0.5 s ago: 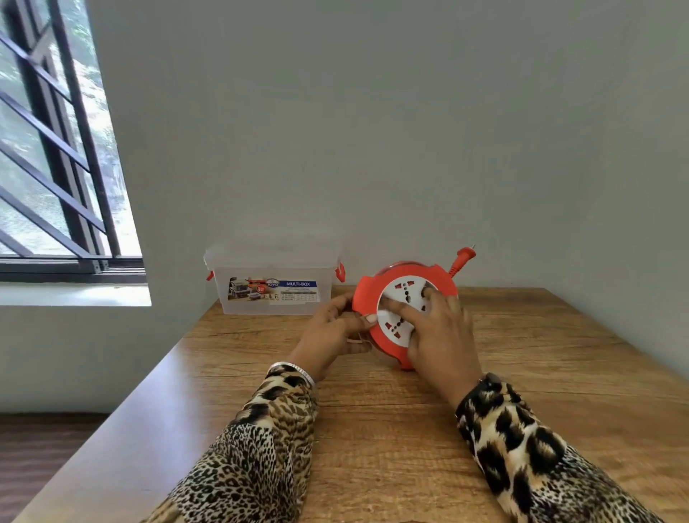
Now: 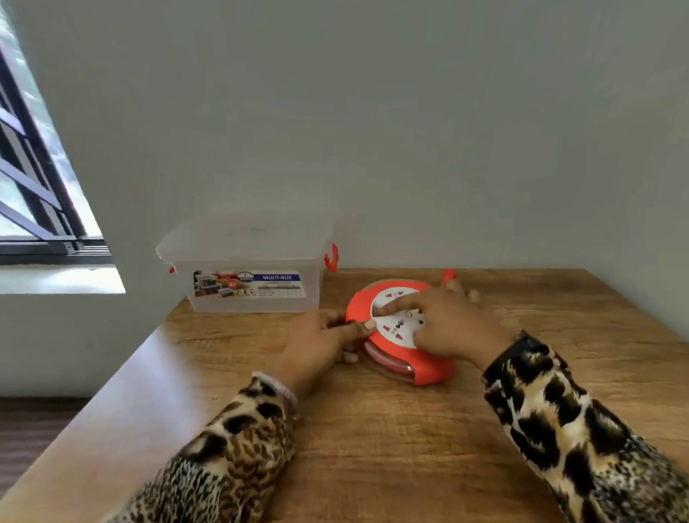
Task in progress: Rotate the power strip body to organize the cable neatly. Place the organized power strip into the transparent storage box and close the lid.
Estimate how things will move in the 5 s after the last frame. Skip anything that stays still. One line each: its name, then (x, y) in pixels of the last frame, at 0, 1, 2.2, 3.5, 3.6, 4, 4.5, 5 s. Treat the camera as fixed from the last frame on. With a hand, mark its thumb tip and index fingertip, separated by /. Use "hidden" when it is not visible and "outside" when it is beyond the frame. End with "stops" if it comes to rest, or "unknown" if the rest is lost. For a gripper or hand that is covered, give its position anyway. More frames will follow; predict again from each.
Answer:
red and white round power strip: (399, 326) (320, 197) (320, 197) (407, 305) (407, 304) (405, 312) (436, 296) (288, 93)
transparent storage box with red latches: (254, 276) (254, 254) (242, 324) (230, 293) stops
transparent plastic lid: (250, 236) (254, 217) (245, 304) (565, 334) (565, 331) (539, 312) stops
left hand: (372, 324)/(371, 324) (218, 221)/(210, 207) (153, 265)/(155, 287) (450, 374)/(414, 310) (451, 368)/(405, 305) (454, 335)/(370, 309) (472, 313)/(399, 310) (210, 163)/(189, 153)
right hand: (421, 325)/(375, 302) (306, 228)/(318, 221) (356, 270)/(349, 283) (628, 418)/outside (621, 405)/outside (443, 312)/(470, 317) (470, 301)/(495, 281) (293, 83)/(285, 59)

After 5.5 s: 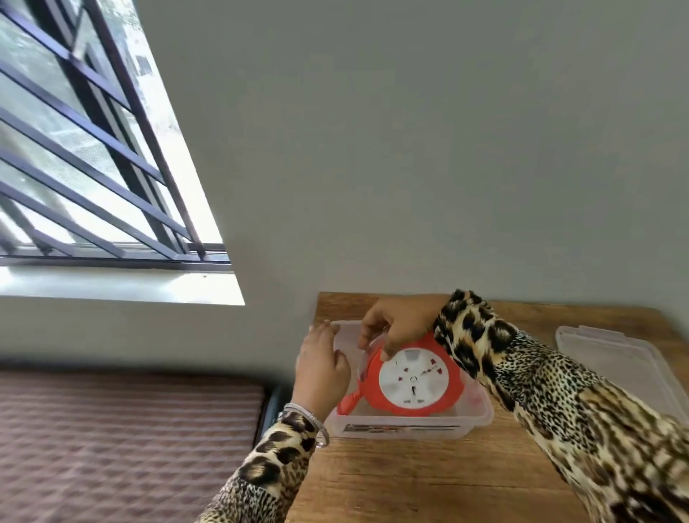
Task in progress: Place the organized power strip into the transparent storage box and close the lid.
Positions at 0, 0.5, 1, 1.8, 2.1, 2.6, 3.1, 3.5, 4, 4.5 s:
red and white round power strip: (413, 375) (410, 383) (410, 379) (410, 379) (410, 379) (410, 379) (410, 379) (410, 379) (406, 340) (403, 293)
transparent storage box with red latches: (405, 388) (395, 384) (410, 388) (410, 388) (410, 388) (406, 390) (402, 387) (404, 389) (398, 345) (395, 295)
transparent plastic lid: (622, 372) (622, 372) (643, 401) (464, 295) (409, 364) (405, 370) (402, 369) (404, 370) (398, 329) (396, 281)
left hand: (337, 350)/(336, 322) (358, 348)/(351, 315) (536, 400)/(545, 367) (377, 246)/(364, 257) (329, 336)/(318, 350) (326, 341)/(319, 355) (327, 348)/(324, 355) (322, 343)/(317, 353) (327, 312)/(326, 313) (335, 273)/(331, 278)
right hand: (381, 358)/(360, 348) (393, 338)/(379, 338) (582, 423)/(587, 412) (534, 226)/(521, 237) (461, 322)/(468, 316) (460, 335)/(460, 323) (460, 329)/(441, 341) (456, 355)/(469, 342) (457, 316)/(455, 311) (449, 279)/(454, 274)

